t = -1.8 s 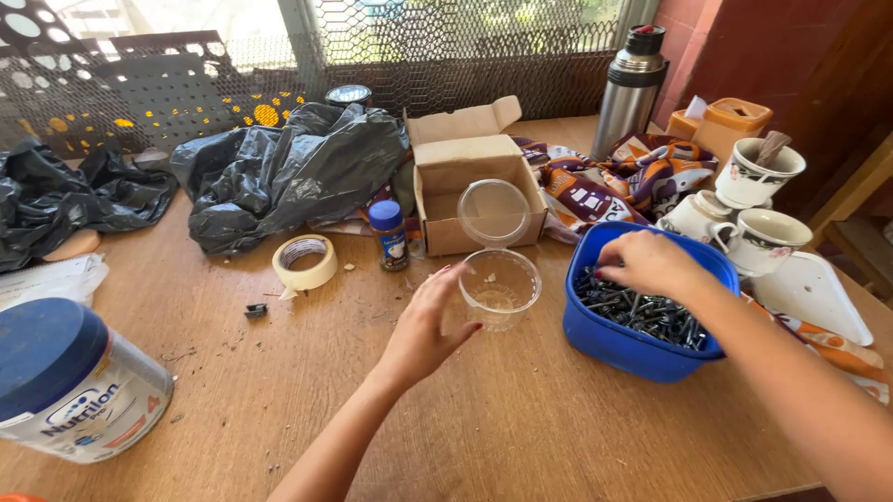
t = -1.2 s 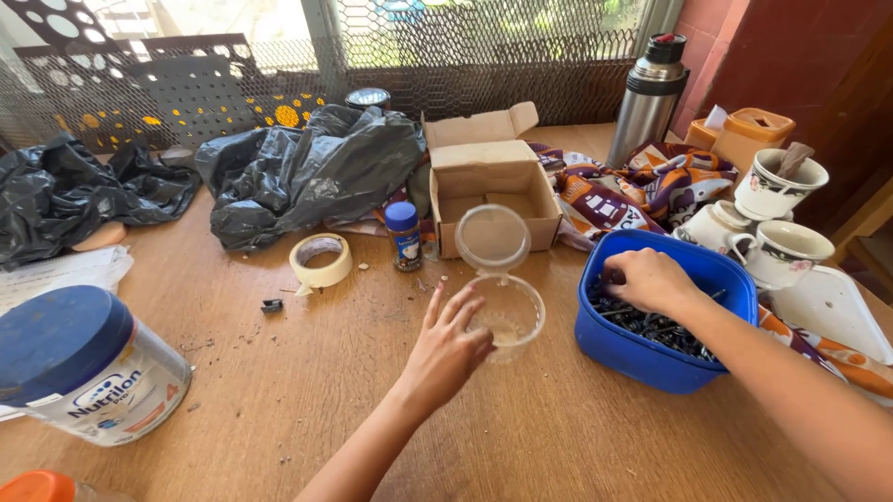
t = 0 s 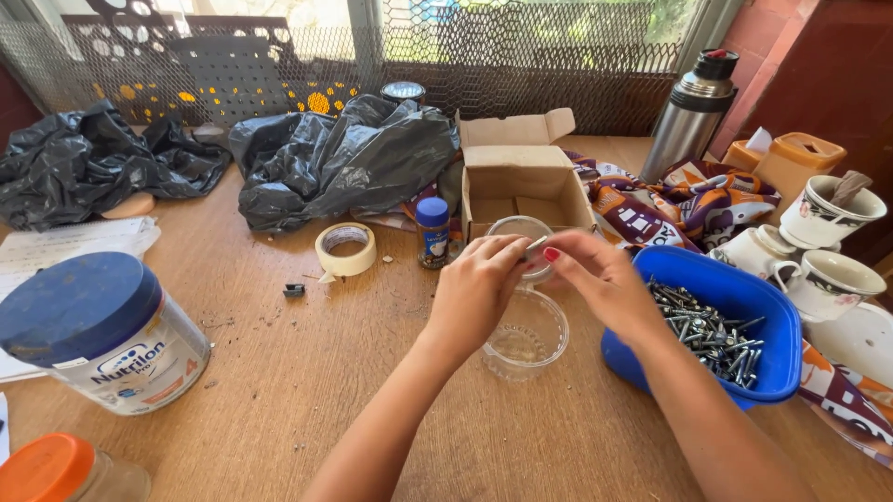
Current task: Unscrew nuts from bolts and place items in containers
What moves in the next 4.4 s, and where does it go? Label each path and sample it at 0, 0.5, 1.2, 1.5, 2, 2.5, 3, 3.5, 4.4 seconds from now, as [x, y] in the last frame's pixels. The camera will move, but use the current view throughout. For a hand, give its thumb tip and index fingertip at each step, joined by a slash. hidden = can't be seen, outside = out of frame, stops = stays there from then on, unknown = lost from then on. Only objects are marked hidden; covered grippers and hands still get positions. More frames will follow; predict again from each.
silver bolt: [534, 245] [543, 265] [533, 280] [537, 276] [534, 279] [528, 279] [522, 280] [523, 286] [541, 277]
small black nut: hidden [530, 266] [530, 280] [523, 276] [520, 279] [514, 279] [513, 280] [519, 279] [531, 278]
left hand: [527, 266]/[530, 245] [540, 278]/[542, 254] [535, 294]/[541, 272] [522, 286]/[527, 267] [522, 289]/[527, 271] [519, 291]/[520, 272] [517, 293]/[520, 273] [520, 299]/[522, 280] [528, 289]/[528, 274]
right hand: [548, 253]/[535, 242] [560, 264]/[554, 254] [542, 280]/[551, 296] [538, 285]/[536, 277] [535, 284]/[533, 279] [539, 285]/[529, 279] [537, 274]/[526, 291] [532, 272]/[544, 313] [558, 255]/[557, 313]

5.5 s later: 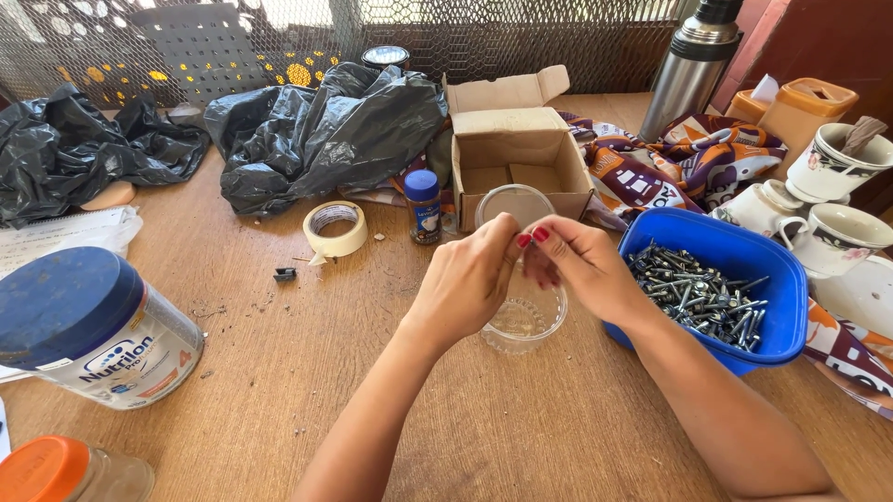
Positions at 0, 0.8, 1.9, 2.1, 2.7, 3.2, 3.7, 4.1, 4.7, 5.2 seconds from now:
silver bolt: hidden [527, 234] [544, 219] [541, 228] [531, 232] stops
left hand: [521, 241]/[513, 245] [512, 238]/[507, 239] [530, 254]/[522, 220] [538, 242]/[534, 213] [519, 237]/[526, 221] [523, 243]/[526, 230] [522, 241]/[521, 229] stops
right hand: [536, 229]/[512, 249] [526, 243]/[517, 234] [548, 221]/[534, 208] [538, 237]/[537, 226] [539, 228]/[527, 237] [540, 227]/[532, 249] [538, 224]/[530, 247] [537, 224]/[527, 247] [538, 238]/[533, 236] [539, 227]/[531, 237]

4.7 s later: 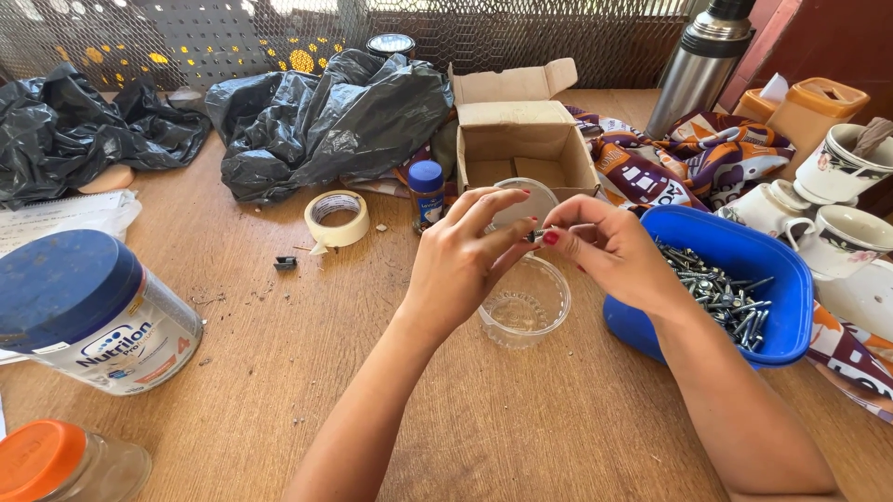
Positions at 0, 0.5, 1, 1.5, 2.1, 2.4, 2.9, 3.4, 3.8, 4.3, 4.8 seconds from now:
right hand: [549, 236]/[544, 234] [550, 225]/[542, 235] [551, 225]/[544, 231] [553, 239]/[548, 228] [551, 228]/[546, 222] [548, 223]/[541, 226] [549, 220]/[539, 231] [555, 216]/[547, 252] [559, 208]/[548, 248] [552, 225]/[535, 224] [552, 233]/[547, 212]

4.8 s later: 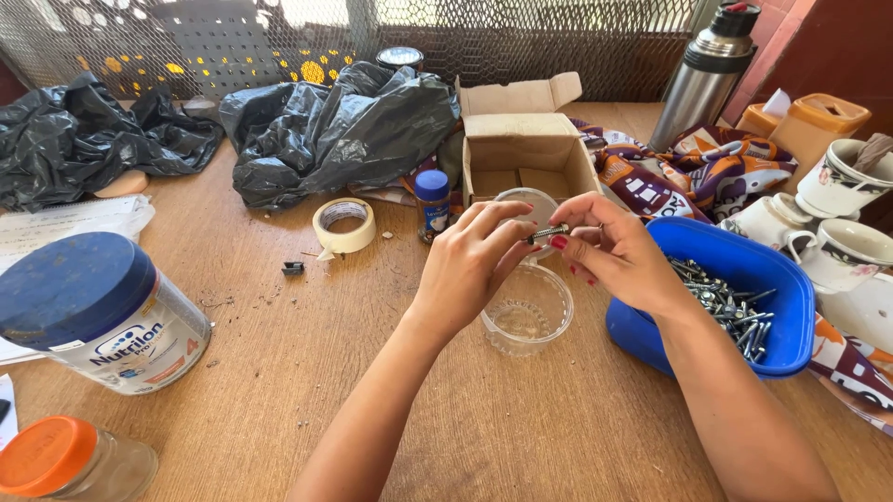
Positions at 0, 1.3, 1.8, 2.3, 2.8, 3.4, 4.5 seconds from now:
silver bolt: [551, 231] [583, 204] hidden hidden hidden hidden hidden
small black nut: [530, 238] hidden [536, 315] stops
silver bolt with black nut: hidden hidden hidden hidden hidden [536, 259] [549, 227]
left hand: [531, 241]/[532, 234] [517, 328]/[522, 313] [509, 305]/[513, 280] [510, 291]/[513, 275] [506, 288]/[511, 271] [537, 279]/[540, 274] [532, 244]/[535, 218]
right hand: [558, 240]/[553, 220] [593, 210]/[588, 195] [546, 158]/[544, 150] [646, 200]/[668, 192] [656, 265]/[648, 263] [549, 271]/[539, 266] [559, 236]/[560, 212]

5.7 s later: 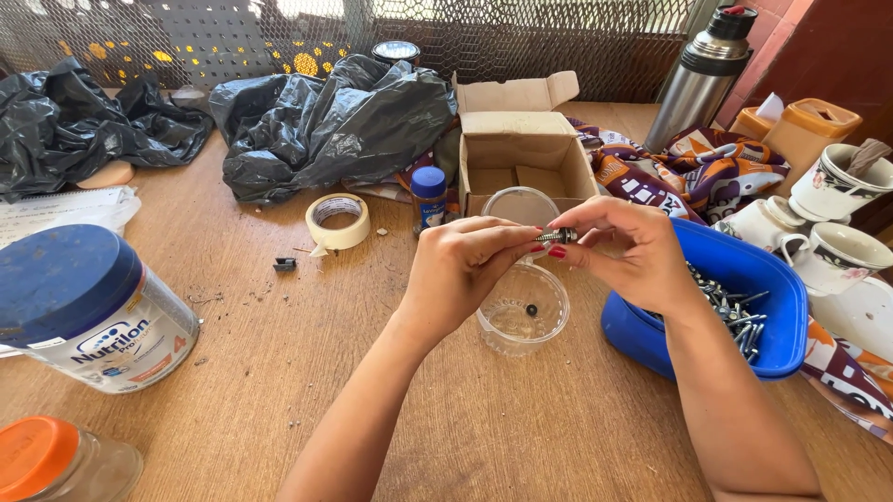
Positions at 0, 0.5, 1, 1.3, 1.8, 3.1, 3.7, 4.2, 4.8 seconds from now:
silver bolt with black nut: [555, 237] [555, 247] [556, 242] [554, 247] [553, 236] [565, 256] [551, 246] [559, 243] [557, 250]
left hand: [530, 242]/[542, 238] [538, 251]/[550, 247] [533, 246]/[545, 244] [539, 251]/[551, 248] [529, 243]/[536, 238] [549, 260]/[550, 257] [541, 253]/[543, 248] [538, 252]/[540, 248] [545, 257]/[547, 249]
right hand: [549, 253]/[553, 223] [560, 230]/[572, 281] [564, 250]/[560, 236] [561, 237]/[554, 261] [557, 250]/[555, 221] [571, 230]/[587, 295] [562, 238]/[547, 249] [557, 255]/[554, 235] [570, 231]/[548, 245]

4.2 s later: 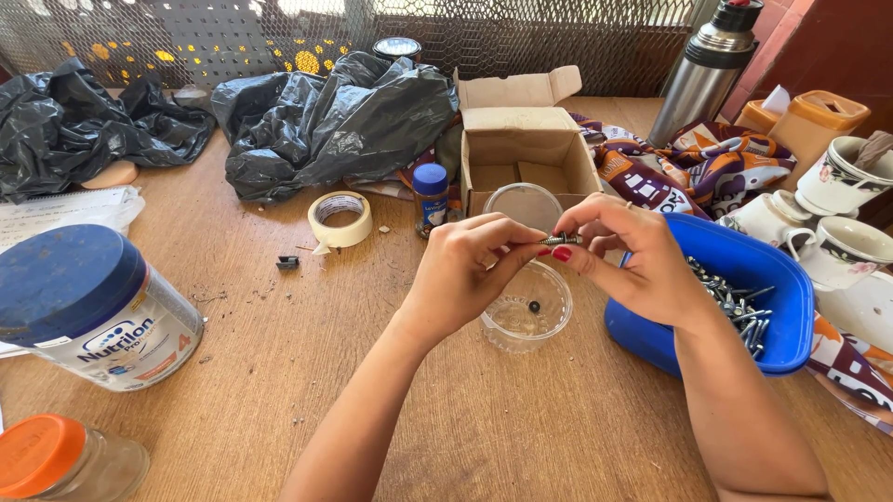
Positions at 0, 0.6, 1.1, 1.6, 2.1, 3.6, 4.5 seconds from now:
right hand: [559, 251]/[556, 230] [572, 226]/[550, 241] [562, 235]/[545, 248] [554, 255]/[557, 222] [563, 223]/[565, 287] [562, 248]/[547, 254] [562, 243]/[555, 223]

